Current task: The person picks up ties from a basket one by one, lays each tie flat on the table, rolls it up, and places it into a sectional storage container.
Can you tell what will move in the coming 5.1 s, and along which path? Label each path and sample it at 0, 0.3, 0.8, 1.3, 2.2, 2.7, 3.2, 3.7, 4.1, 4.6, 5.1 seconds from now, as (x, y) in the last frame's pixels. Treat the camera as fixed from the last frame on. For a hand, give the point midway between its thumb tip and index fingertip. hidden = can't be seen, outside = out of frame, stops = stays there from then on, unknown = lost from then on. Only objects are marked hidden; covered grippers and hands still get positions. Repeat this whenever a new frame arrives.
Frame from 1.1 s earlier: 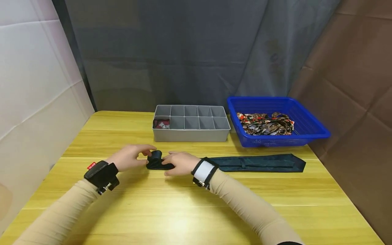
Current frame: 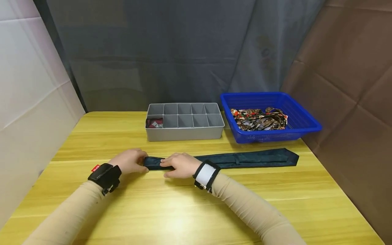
dark green tie: (223, 160) (216, 161) (218, 161) (218, 160) (211, 159) (211, 160) (218, 158) (216, 158) (213, 157) (170, 163) (182, 159)
left hand: (152, 166) (145, 162) (151, 154) (166, 164) (151, 163) (157, 152) (174, 162) (171, 159) (163, 162) (159, 151) (182, 165)
right hand: (165, 171) (158, 170) (163, 167) (173, 167) (167, 170) (168, 169) (183, 164) (183, 167) (180, 168) (170, 164) (191, 161)

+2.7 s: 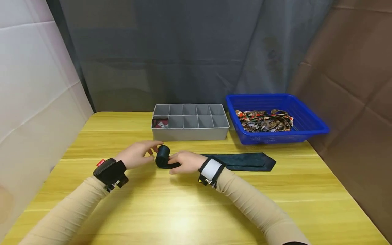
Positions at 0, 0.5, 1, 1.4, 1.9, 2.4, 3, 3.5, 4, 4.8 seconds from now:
dark green tie: (216, 160) (223, 158) (221, 158) (218, 158) (176, 162) (187, 159) (186, 160) (182, 160) (163, 157) (184, 159)
left hand: (163, 151) (179, 161) (176, 158) (169, 162) (165, 150) (188, 165) (183, 155) (174, 160) (157, 150) (185, 160)
right hand: (173, 168) (188, 164) (188, 167) (185, 167) (175, 164) (196, 161) (195, 166) (190, 167) (172, 165) (194, 164)

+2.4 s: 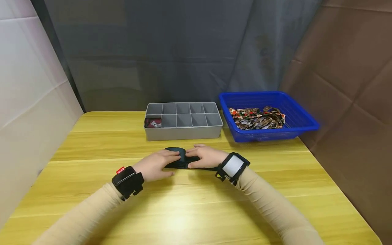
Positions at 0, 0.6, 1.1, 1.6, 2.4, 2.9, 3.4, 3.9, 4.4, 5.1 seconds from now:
dark green tie: (181, 159) (180, 159) (175, 160) (156, 157) (178, 158) (184, 161) (180, 170) (170, 171) (172, 168) (176, 178)
left hand: (181, 164) (177, 154) (168, 160) (151, 150) (178, 160) (182, 164) (177, 162) (174, 147) (179, 150) (181, 181)
right hand: (190, 160) (189, 165) (184, 166) (165, 165) (188, 163) (198, 162) (192, 175) (186, 180) (193, 159) (178, 162)

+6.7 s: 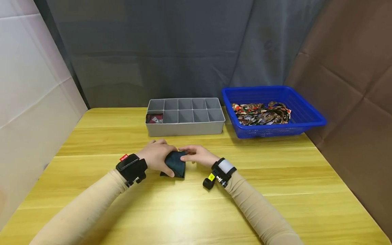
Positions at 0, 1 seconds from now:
dark green tie: (175, 165) (169, 108)
left hand: (181, 164) (173, 109)
right hand: (186, 152) (194, 143)

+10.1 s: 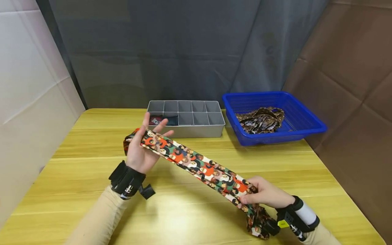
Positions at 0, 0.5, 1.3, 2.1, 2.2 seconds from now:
colorful orange patterned tie: (195, 165) (182, 166) (192, 165) (195, 166) (198, 166)
left hand: (149, 119) (104, 128) (107, 163) (111, 162) (112, 161)
right hand: (243, 200) (264, 189) (277, 161) (295, 162) (292, 157)

